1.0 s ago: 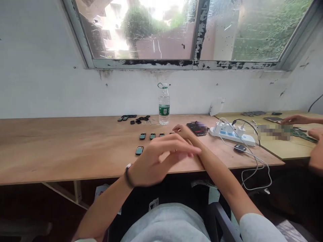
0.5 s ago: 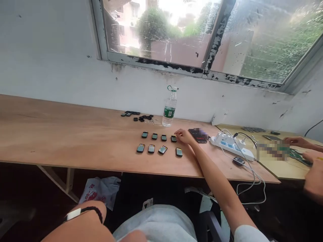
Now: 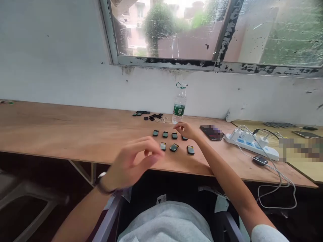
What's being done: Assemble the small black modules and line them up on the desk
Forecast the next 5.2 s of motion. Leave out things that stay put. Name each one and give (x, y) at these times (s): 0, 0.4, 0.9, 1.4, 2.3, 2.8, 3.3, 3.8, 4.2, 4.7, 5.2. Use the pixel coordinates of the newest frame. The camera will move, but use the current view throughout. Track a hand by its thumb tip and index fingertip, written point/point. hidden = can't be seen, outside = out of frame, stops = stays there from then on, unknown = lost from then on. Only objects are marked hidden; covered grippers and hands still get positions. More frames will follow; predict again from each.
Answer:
left hand: (156, 158)/(159, 158) (154, 150)/(151, 148) (150, 149)/(151, 149) (151, 149)/(151, 148) (153, 150)/(153, 148) (159, 150)/(158, 150) (161, 152)/(159, 150) (161, 152)/(160, 150) (161, 152)/(161, 150) (163, 152)/(165, 150) (175, 151)/(173, 150)
right hand: (177, 128)/(173, 130) (156, 147)/(154, 146) (155, 147)/(154, 146) (155, 149)/(154, 144) (155, 141)/(154, 144) (166, 148)/(162, 146) (162, 151)/(163, 146) (162, 150)/(163, 146) (164, 142)/(163, 144) (172, 140)/(167, 141) (176, 149)/(174, 146)

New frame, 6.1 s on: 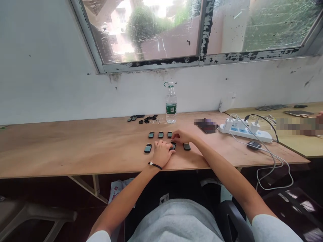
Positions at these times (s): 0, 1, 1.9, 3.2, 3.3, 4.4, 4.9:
small black module: (187, 146) (187, 149) (186, 147) (175, 148) stops
small black module: (160, 134) (160, 134) (160, 134) (160, 134) (160, 134) hidden (151, 133)
left hand: (175, 150)/(172, 150) (188, 153)/(186, 153) (189, 153)/(187, 150) (214, 205)/(212, 201) (218, 220)/(219, 212) (155, 136)/(150, 136) (150, 137)/(150, 135)
right hand: (173, 141)/(172, 141) (190, 153)/(189, 147) (186, 140)/(184, 142) (193, 134)/(193, 136) (193, 135)/(193, 137) unknown

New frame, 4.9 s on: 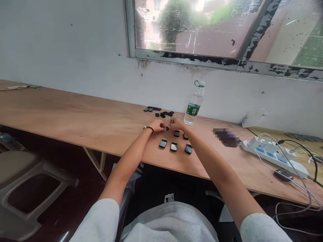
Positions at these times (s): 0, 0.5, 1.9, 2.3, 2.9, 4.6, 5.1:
small black module: (166, 128) (166, 128) (178, 130) (177, 131) hidden hidden hidden
small black module: (177, 133) (177, 133) (177, 133) (177, 133) (177, 133) (184, 131) (183, 131)
left hand: (165, 131)/(164, 129) (165, 131)/(165, 130) (180, 135)/(176, 132) (176, 133)/(174, 132) (177, 134)/(177, 133) (188, 136)/(185, 135) (183, 135)/(185, 133)

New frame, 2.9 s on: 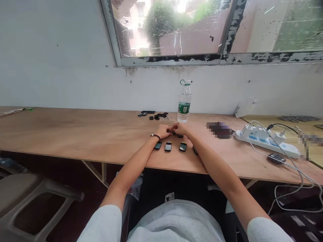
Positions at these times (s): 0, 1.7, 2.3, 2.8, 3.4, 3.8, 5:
left hand: (172, 134)/(172, 133) (183, 135)/(180, 134) (178, 134)/(179, 133) (177, 134)/(178, 133) (178, 134)/(178, 133) (179, 135)/(179, 133) (193, 136)/(190, 135)
right hand: (174, 130)/(172, 132) (183, 133)/(179, 132) (182, 132)/(181, 132) (184, 131)/(180, 130) (180, 130)/(179, 131) (179, 133)/(177, 134) (196, 133)/(192, 132)

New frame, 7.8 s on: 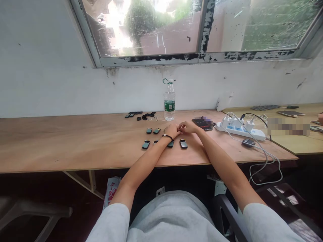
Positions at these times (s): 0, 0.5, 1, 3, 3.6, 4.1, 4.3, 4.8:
left hand: (182, 134)/(179, 132) (158, 131)/(157, 133) (149, 147)/(148, 146) (160, 148)/(156, 146) (159, 147)/(158, 147) (158, 147)/(157, 148) (158, 147)/(156, 147) (159, 144)/(158, 145)
right hand: (180, 130)/(179, 131) (176, 124)/(172, 125) (143, 140)/(143, 138) unknown

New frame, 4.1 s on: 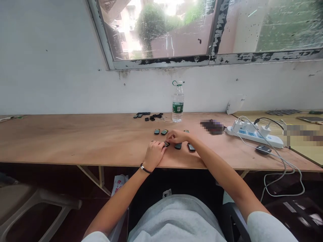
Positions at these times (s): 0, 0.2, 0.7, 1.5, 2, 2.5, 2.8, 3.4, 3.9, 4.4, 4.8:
left hand: (166, 148)/(165, 149) (166, 148)/(164, 148) (167, 145)/(166, 146) (180, 119)/(180, 117) (183, 149)/(179, 144) (179, 148)/(177, 149) (179, 148)/(177, 148) (183, 148)/(179, 145) (199, 152)/(195, 148) (192, 149)/(192, 150) (191, 149)/(191, 149)
right hand: (169, 141)/(167, 142) (176, 135)/(170, 137) (181, 140)/(175, 142) (180, 140)/(175, 141) (179, 140)/(175, 141) (178, 140)/(176, 140) (177, 141)/(179, 144) (185, 137)/(179, 138) (195, 143)/(190, 143) (193, 143)/(189, 143) (191, 141)/(189, 140)

